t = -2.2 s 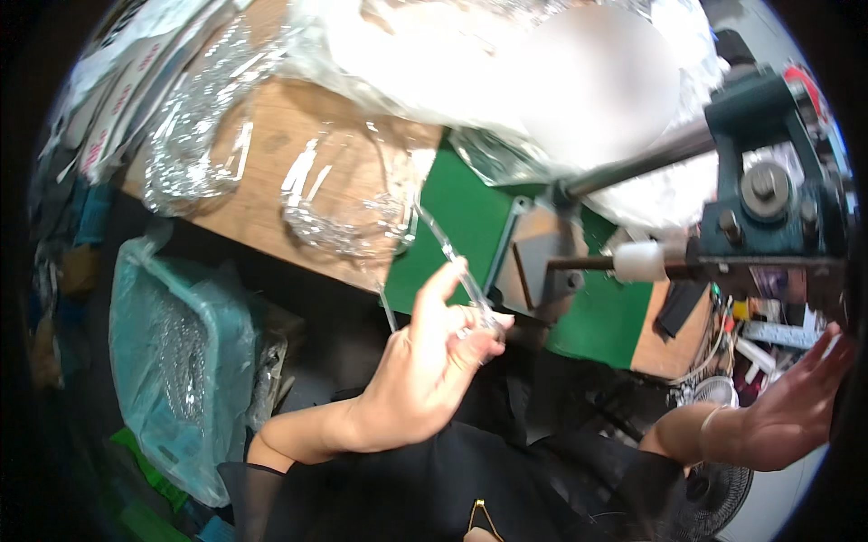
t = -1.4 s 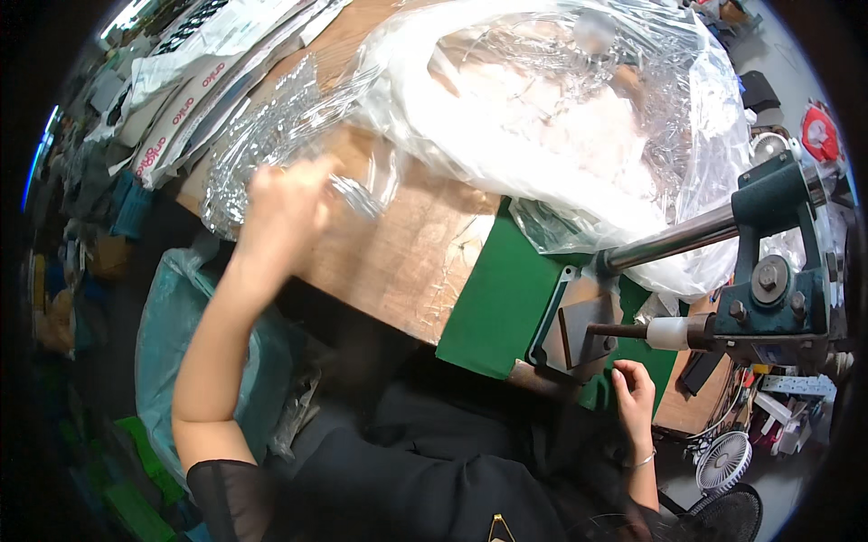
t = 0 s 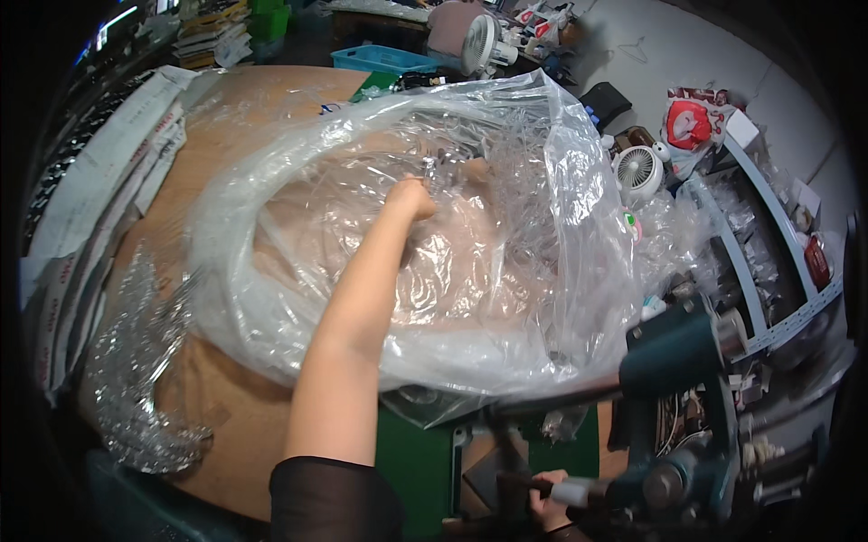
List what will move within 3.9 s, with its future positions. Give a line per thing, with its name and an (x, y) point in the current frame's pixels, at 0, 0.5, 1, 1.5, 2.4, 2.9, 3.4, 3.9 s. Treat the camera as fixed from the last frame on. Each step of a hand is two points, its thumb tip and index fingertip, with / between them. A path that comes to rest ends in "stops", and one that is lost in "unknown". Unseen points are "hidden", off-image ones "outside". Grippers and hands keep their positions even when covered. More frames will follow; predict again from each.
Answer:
clear eyeglass frame: hidden (450, 323) (401, 376) (502, 487) (473, 525) (500, 530) (492, 530) (488, 528)
clear eyeglass frame: hidden (446, 303) (404, 353) (426, 428) stops
left hand: (421, 204)/(422, 186) (428, 376)/(436, 293) (400, 370)/(400, 350) outside/(510, 420) (506, 539)/(489, 496) outside/(532, 509) stops
right hand: (528, 488)/(535, 480) (535, 473)/(538, 473) (533, 475)/(536, 476) (540, 455)/(536, 430) (537, 454)/(541, 453) outside/(544, 538) outside outside

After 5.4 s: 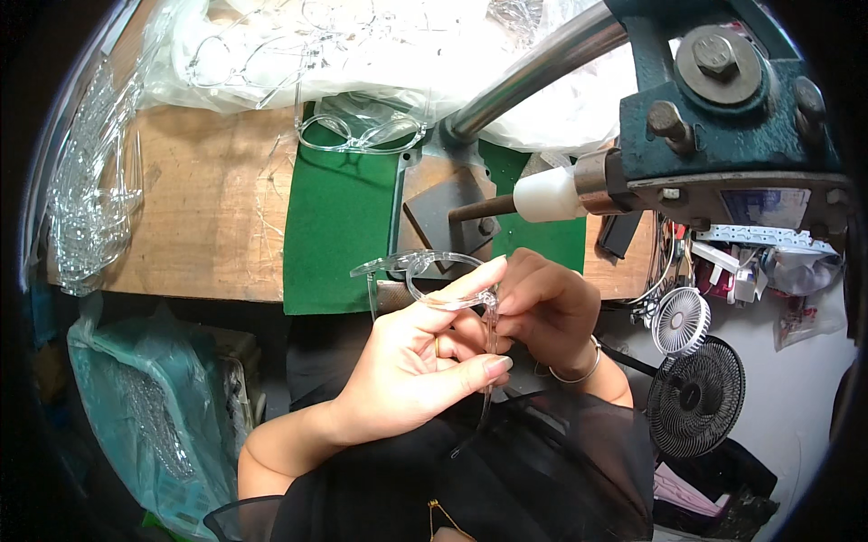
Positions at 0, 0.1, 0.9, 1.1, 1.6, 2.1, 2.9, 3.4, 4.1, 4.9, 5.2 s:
clear eyeglass frame: (429, 278) (417, 271) (418, 262) (417, 269) (424, 260) (487, 185) (376, 175) (347, 250) (369, 255) (424, 297) (418, 318)
left hand: (496, 372)/(485, 264) (478, 353)/(456, 243) (481, 344)/(461, 241) (480, 354)/(465, 251) (497, 352)/(475, 227) (588, 237)/(537, 140) (397, 268)/(412, 202) (338, 250)/(360, 228) (343, 246)/(360, 188) (490, 334)/(489, 249) (487, 341)/(486, 252)
right hand: (492, 332)/(500, 314) (529, 287)/(532, 270) (513, 223)/(517, 224) (470, 308)/(484, 300) (515, 291)/(522, 272) unknown

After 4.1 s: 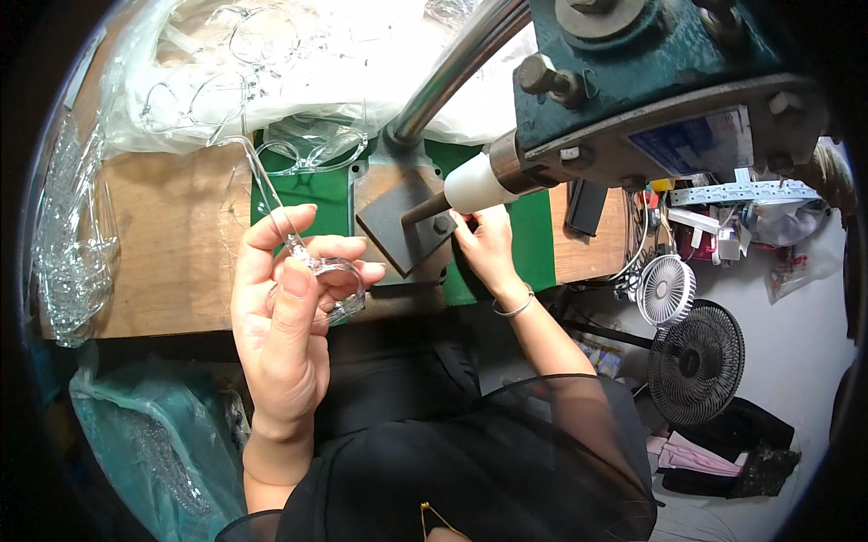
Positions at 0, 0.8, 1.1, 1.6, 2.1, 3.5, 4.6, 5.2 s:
clear eyeglass frame: (315, 271) (375, 306) (366, 332) (367, 330) (364, 329) (371, 336) (348, 286) (191, 286)
left hand: (284, 266)/(303, 209) (451, 332)/(436, 249) (448, 340)/(432, 252) (451, 342)/(436, 256) (451, 344)/(435, 254) (459, 352)/(438, 255) (410, 264)/(380, 180) (318, 161)/(319, 153)
right hand: (451, 215)/(456, 216) (465, 223)/(472, 222) (438, 322)/(451, 306) (441, 325)/(450, 307) (439, 322)/(448, 305) (457, 317)/(475, 302) unknown

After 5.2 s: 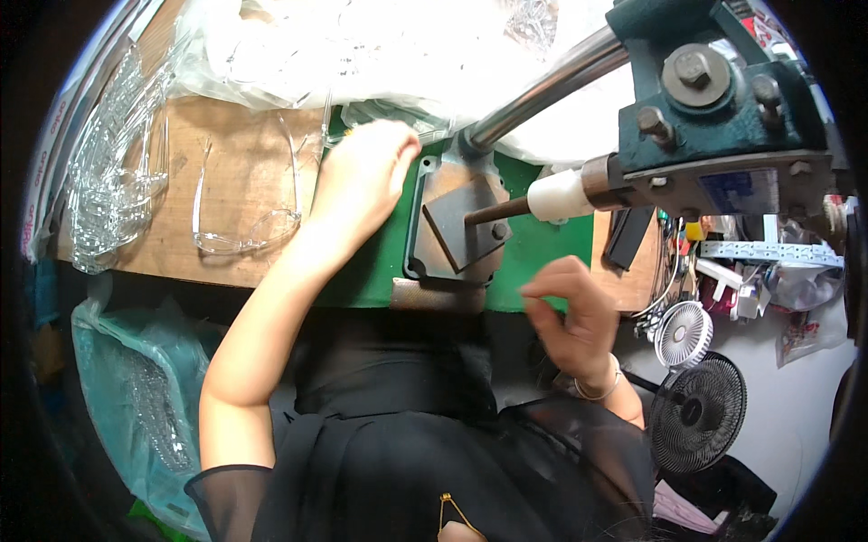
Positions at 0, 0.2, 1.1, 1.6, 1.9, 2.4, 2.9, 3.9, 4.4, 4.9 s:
clear eyeglass frame: (387, 133) (349, 79) (304, 121) (395, 228) (365, 218) (446, 268) (441, 263) (467, 212) (513, 182) (431, 166)
cloth-wrapped press lever: (838, 220) (838, 220) (838, 220) (838, 220) (838, 220) (838, 220) (838, 220) (838, 220) (826, 343) hidden
left hand: (400, 144)/(401, 137) (320, 78)/(338, 38) (213, 163)/(270, 150) (429, 267)/(431, 188) (442, 286)/(403, 184) (504, 355)/(502, 260) (500, 349)/(498, 260) (543, 318)/(523, 192) (592, 233)/(549, 153) (507, 246)/(503, 169)
right hand: (522, 297)/(527, 286) (417, 280)/(419, 270) (521, 247)/(529, 237) (523, 239)/(528, 236) (518, 233)/(525, 232) (498, 326)/(515, 312) (498, 320)/(509, 306) (701, 290)/(664, 262) (753, 514)/(800, 447) unknown

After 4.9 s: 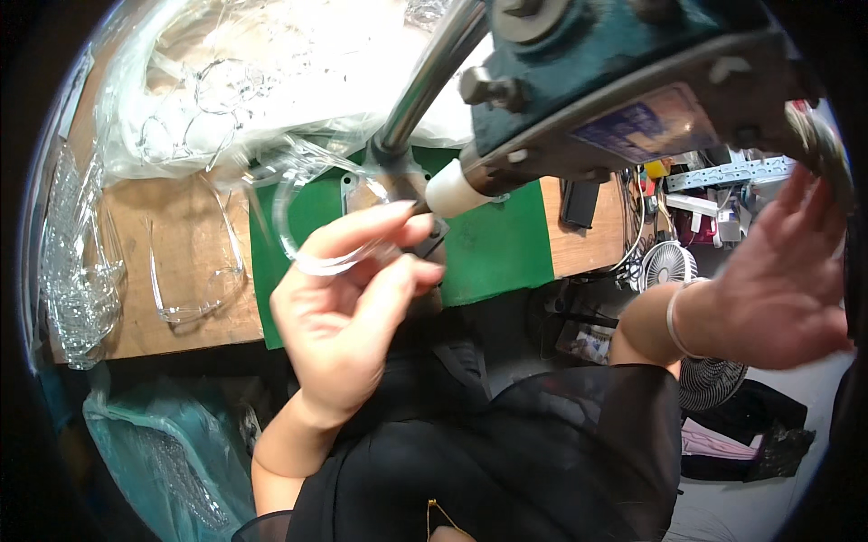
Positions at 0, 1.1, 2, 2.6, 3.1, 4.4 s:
clear eyeglass frame: (319, 203) (325, 278) (359, 319) (341, 336) (352, 337) (446, 224)
cloth-wrapped press lever: hidden (809, 140) (809, 140) (809, 140) (809, 140) (763, 314)
left hand: (413, 259)/(390, 182) (273, 261)/(318, 223) (444, 327)/(418, 244) (444, 345)/(413, 254) (453, 356)/(425, 259) (501, 216)/(464, 148)

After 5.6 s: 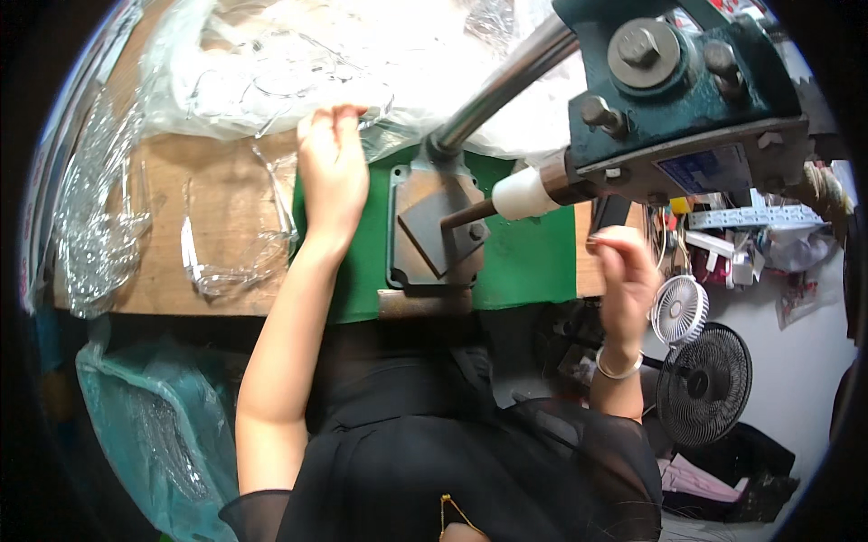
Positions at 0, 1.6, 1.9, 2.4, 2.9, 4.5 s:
clear eyeglass frame: (339, 108) (423, 277) (404, 274) (410, 279) (411, 279) (558, 156)
left hand: (350, 108)/(361, 112) (491, 356)/(480, 263) (483, 356)/(472, 262) (487, 364)/(478, 267) (489, 367)/(479, 269) (535, 261)/(508, 153)
right hand: (596, 254)/(595, 238) (482, 321)/(493, 313) (474, 326)/(486, 310) (476, 332)/(488, 312) (480, 330)/(492, 314) unknown

